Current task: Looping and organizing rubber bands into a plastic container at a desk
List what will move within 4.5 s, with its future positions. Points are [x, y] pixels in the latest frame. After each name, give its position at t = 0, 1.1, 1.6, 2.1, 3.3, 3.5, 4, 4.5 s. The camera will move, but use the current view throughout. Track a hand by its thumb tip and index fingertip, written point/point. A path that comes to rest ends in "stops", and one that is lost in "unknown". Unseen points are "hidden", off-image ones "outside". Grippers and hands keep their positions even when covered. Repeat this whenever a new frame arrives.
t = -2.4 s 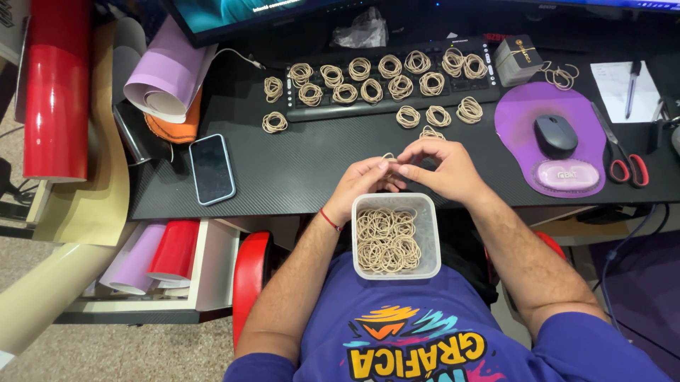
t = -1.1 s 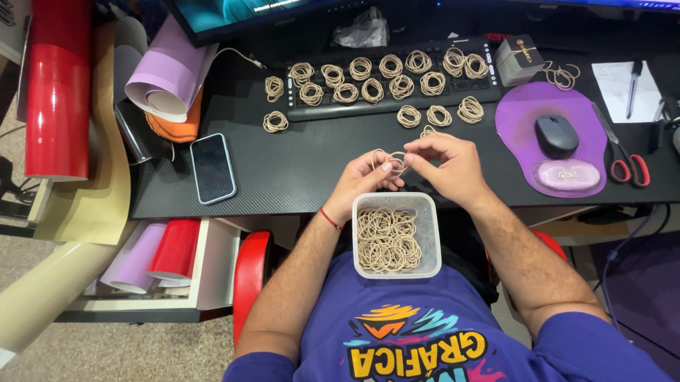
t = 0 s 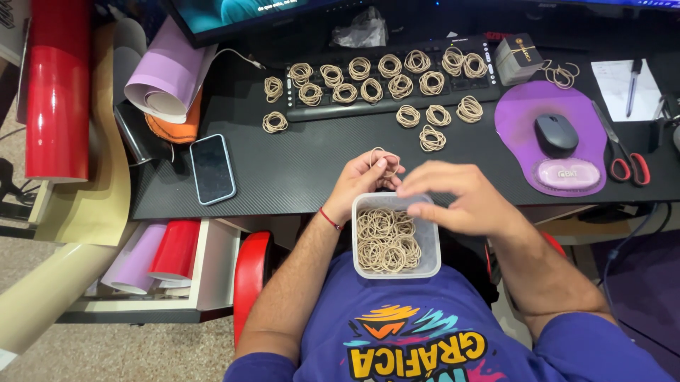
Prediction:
small bunch of tan rubber bands: [382, 160] [380, 157] [377, 156] [376, 156] [394, 162] [397, 159] [404, 211] hidden
single tan rubber band: hidden [400, 159] [415, 199] hidden hidden hidden hidden hidden
right hand: [407, 208]/[401, 199] [410, 182]/[406, 160] [428, 221]/[414, 190] [423, 236]/[408, 218] [426, 164]/[406, 160] [427, 169]/[409, 163] [446, 232]/[419, 214] [406, 208]/[404, 191]

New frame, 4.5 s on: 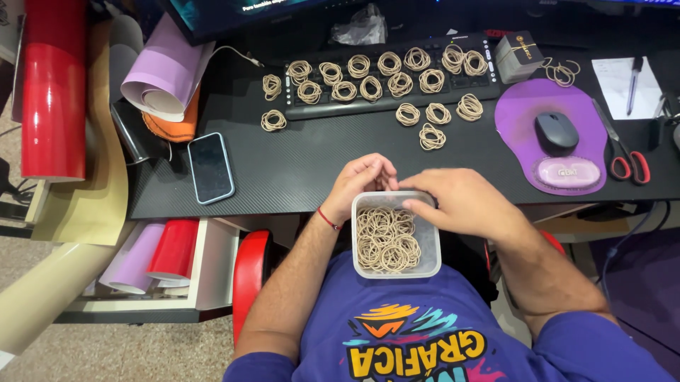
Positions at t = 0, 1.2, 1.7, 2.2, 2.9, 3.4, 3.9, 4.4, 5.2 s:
clear plastic container: [395, 235] [408, 231] [409, 242] [409, 242] [405, 223] [404, 238] stops
bundle of tan rubber bands: [431, 137] [431, 137] [431, 137] [431, 137] [431, 137] [431, 137] [430, 135] [394, 147] [388, 155]
left hand: [379, 161]/[395, 170] [373, 155]/[386, 163] [373, 156]/[387, 163] [375, 156]/[388, 164] [377, 157]/[388, 165] [375, 155]/[386, 163] [377, 155]/[388, 161] [391, 161]/[397, 158] [393, 163]/[394, 155]
right hand: [406, 207]/[404, 190] [420, 197]/[419, 195] [425, 208]/[427, 195] [440, 213]/[439, 196] [419, 191]/[426, 199] [440, 151]/[437, 140] [432, 151]/[437, 145] [398, 157]/[401, 157] [398, 157]/[398, 140]

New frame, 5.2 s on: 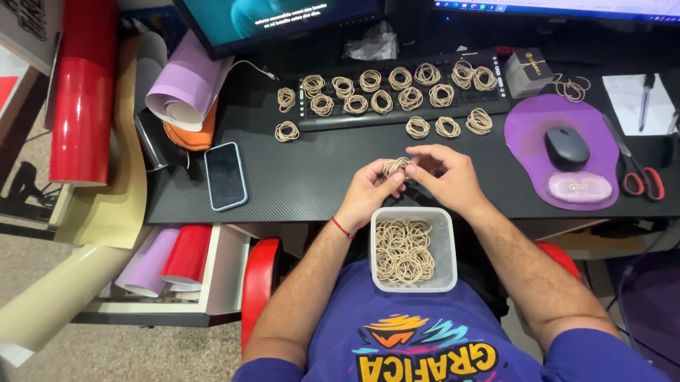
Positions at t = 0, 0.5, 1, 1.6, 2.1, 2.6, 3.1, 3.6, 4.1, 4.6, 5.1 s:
single tan rubber band: hidden [406, 175] [421, 220] hidden hidden hidden hidden hidden hidden hidden hidden
single tan rubber band: hidden hidden hidden hidden hidden [409, 178] [416, 205] hidden hidden hidden hidden
left hand: [403, 174]/[403, 167] [394, 166]/[402, 170] [390, 166]/[398, 169] [398, 174]/[405, 171] [398, 179]/[405, 173] [393, 171]/[401, 171] [392, 169]/[399, 171] [392, 169]/[400, 171] [393, 170]/[401, 172] [394, 170]/[401, 171] [390, 166]/[399, 166]
right hand: [408, 169]/[408, 153] [412, 167]/[412, 160] [420, 218]/[421, 216] [418, 180]/[419, 170] [411, 181]/[411, 177] [419, 175]/[421, 173] [421, 204]/[424, 203] [416, 242]/[416, 241] [421, 191]/[423, 189] [413, 184]/[411, 180] [421, 184]/[420, 183]

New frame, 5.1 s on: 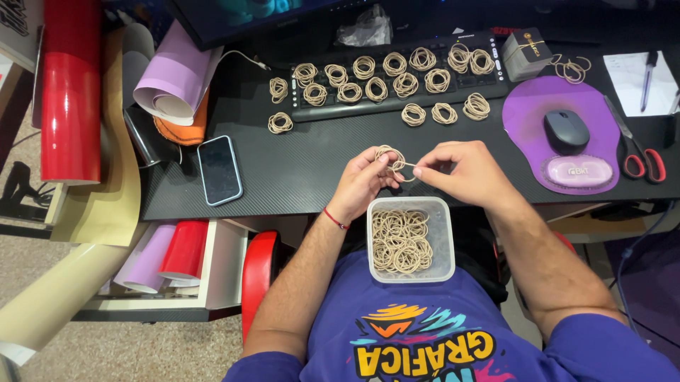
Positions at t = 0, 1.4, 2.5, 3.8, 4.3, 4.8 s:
bundle of tan rubber bands: [390, 158] [403, 170] stops
left hand: [386, 155]/[396, 155] [403, 172]/[411, 170] [393, 163]/[405, 164] [397, 167]/[411, 166] [387, 159]/[407, 164] [390, 161]/[408, 164]
right hand: [419, 173]/[417, 172] [409, 167]/[407, 162] [420, 212]/[421, 214] [409, 168]/[406, 164] [410, 162]/[410, 162] [424, 199]/[424, 203]

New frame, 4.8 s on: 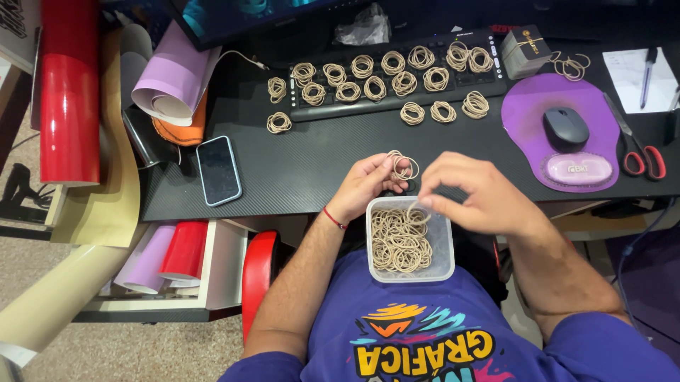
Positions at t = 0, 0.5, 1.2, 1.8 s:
right hand: [423, 198]/[423, 202] [417, 178]/[416, 173] [416, 164]/[415, 162] [422, 172]/[421, 172]

